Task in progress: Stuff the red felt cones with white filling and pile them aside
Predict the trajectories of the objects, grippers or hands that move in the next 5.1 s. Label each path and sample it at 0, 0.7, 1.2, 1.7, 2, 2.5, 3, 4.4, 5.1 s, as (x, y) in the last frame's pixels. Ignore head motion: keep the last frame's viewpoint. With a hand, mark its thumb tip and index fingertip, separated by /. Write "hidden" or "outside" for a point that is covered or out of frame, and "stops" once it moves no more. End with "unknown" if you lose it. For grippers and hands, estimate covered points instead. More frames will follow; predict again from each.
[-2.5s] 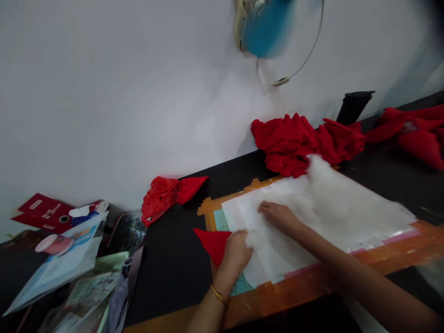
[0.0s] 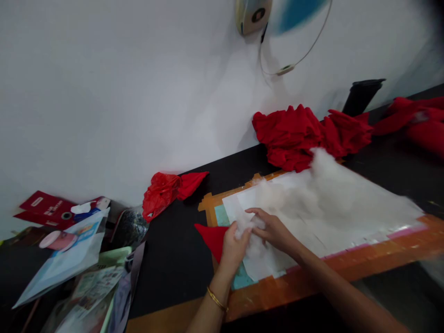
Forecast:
wad of white filling: (249, 229) (247, 230) (247, 227) (236, 224) (239, 224) (246, 223) (248, 225) (250, 226) (253, 226)
left hand: (250, 228)/(248, 224) (250, 225)/(245, 218) (246, 224)/(242, 217) (237, 222)/(235, 217) (235, 227)/(234, 225) (243, 230)/(229, 212) (231, 227)/(233, 228) (238, 240)/(234, 216) (250, 239)/(242, 214)
right hand: (252, 229)/(246, 219) (252, 226)/(256, 230) (255, 218)/(257, 218) (248, 239)/(245, 220) (259, 216)/(259, 220) (261, 225)/(266, 232) (267, 226)/(266, 225) (268, 230)/(261, 207) (269, 230)/(261, 224)

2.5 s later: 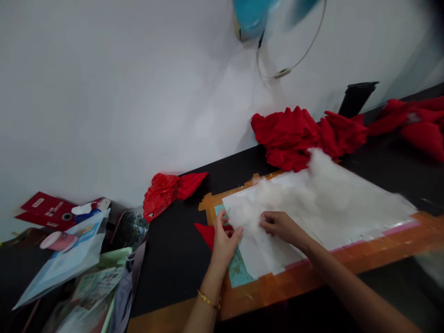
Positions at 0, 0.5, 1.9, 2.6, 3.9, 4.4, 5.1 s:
red felt cone: (207, 234) (207, 234) (207, 234) (207, 234) (207, 234) (210, 232) (213, 227)
wad of white filling: (246, 221) (247, 223) (250, 224) (253, 224) (247, 236) (245, 236) (239, 237)
left hand: (242, 228)/(228, 211) (231, 225)/(233, 227) (238, 238)/(233, 214) (249, 237)/(242, 212) (241, 243)/(247, 233) (223, 242)/(226, 235) (231, 234)/(236, 231)
right hand: (260, 223)/(265, 230) (266, 224)/(265, 223) (266, 228)/(260, 205) (268, 228)/(260, 223) (254, 240)/(241, 228) (258, 235)/(247, 234) (230, 231)/(230, 237)

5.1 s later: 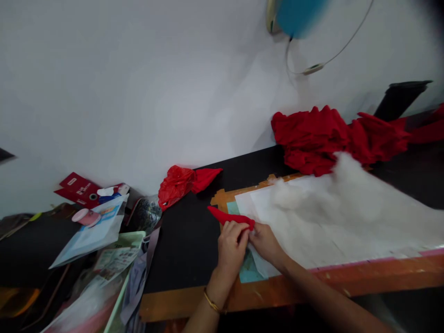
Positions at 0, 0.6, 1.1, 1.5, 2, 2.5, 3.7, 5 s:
red felt cone: (232, 219) (234, 231) (236, 235) (238, 238) (224, 228) (227, 230) (234, 233) (243, 240)
wad of white filling: (253, 234) (252, 229) (252, 226) (252, 223) (244, 239) (248, 233) (244, 234) hidden
left hand: (245, 230)/(250, 228) (240, 222)/(222, 215) (230, 222)/(232, 219) (235, 224)/(231, 221) (214, 214)/(220, 214) (221, 220)/(224, 219) (228, 222)/(235, 220) (252, 235)/(245, 226)
right hand: (245, 227)/(244, 233) (239, 231)/(232, 232) (237, 237)/(235, 242) (223, 237)/(221, 226) (255, 251)/(258, 235) (253, 234)/(253, 228) (250, 236)/(244, 239) unknown

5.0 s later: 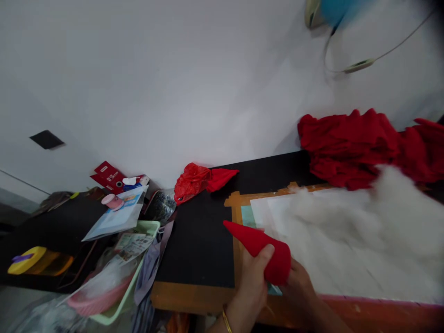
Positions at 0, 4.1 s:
red felt cone: (262, 249) (267, 266)
left hand: (269, 244)/(261, 232) (269, 253)/(274, 247)

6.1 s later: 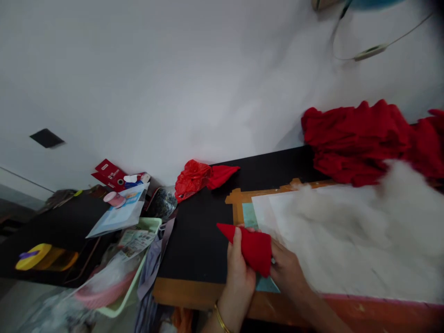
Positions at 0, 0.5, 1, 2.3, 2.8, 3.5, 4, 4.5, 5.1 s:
red felt cone: (250, 247) (240, 243) (251, 252) (241, 244) (240, 237) (247, 242) (244, 241) stops
left hand: (237, 228)/(242, 227) (225, 224)/(234, 225) (230, 231)/(247, 234) (230, 226)/(244, 229) (228, 218)/(240, 223) (235, 224)/(244, 226) (233, 225)/(243, 229) (235, 226)/(251, 230) (235, 227)/(249, 231)
right hand: (262, 253)/(252, 240) (267, 259)/(256, 252) (255, 264)/(239, 249) (264, 264)/(251, 263) (295, 204)/(289, 201) (263, 246)/(259, 247) (264, 240)/(259, 236) (255, 256)/(241, 246) (258, 252)/(244, 243)

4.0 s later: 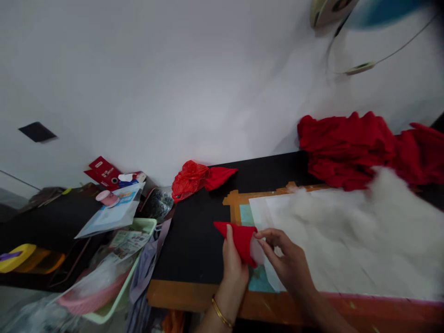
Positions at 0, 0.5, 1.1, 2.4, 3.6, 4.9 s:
red felt cone: (242, 241) (245, 240) (242, 240) (253, 244) (257, 246) (251, 246)
left hand: (231, 225)/(241, 229) (233, 227)/(249, 230) (233, 227)/(246, 231) (242, 235)/(246, 231) (249, 242)/(253, 233) (252, 249)/(251, 242)
right hand: (262, 239)/(257, 235) (253, 256)/(238, 246) (255, 251)/(242, 243) (258, 260)/(243, 241) (264, 251)/(258, 253) (264, 244)/(260, 242)

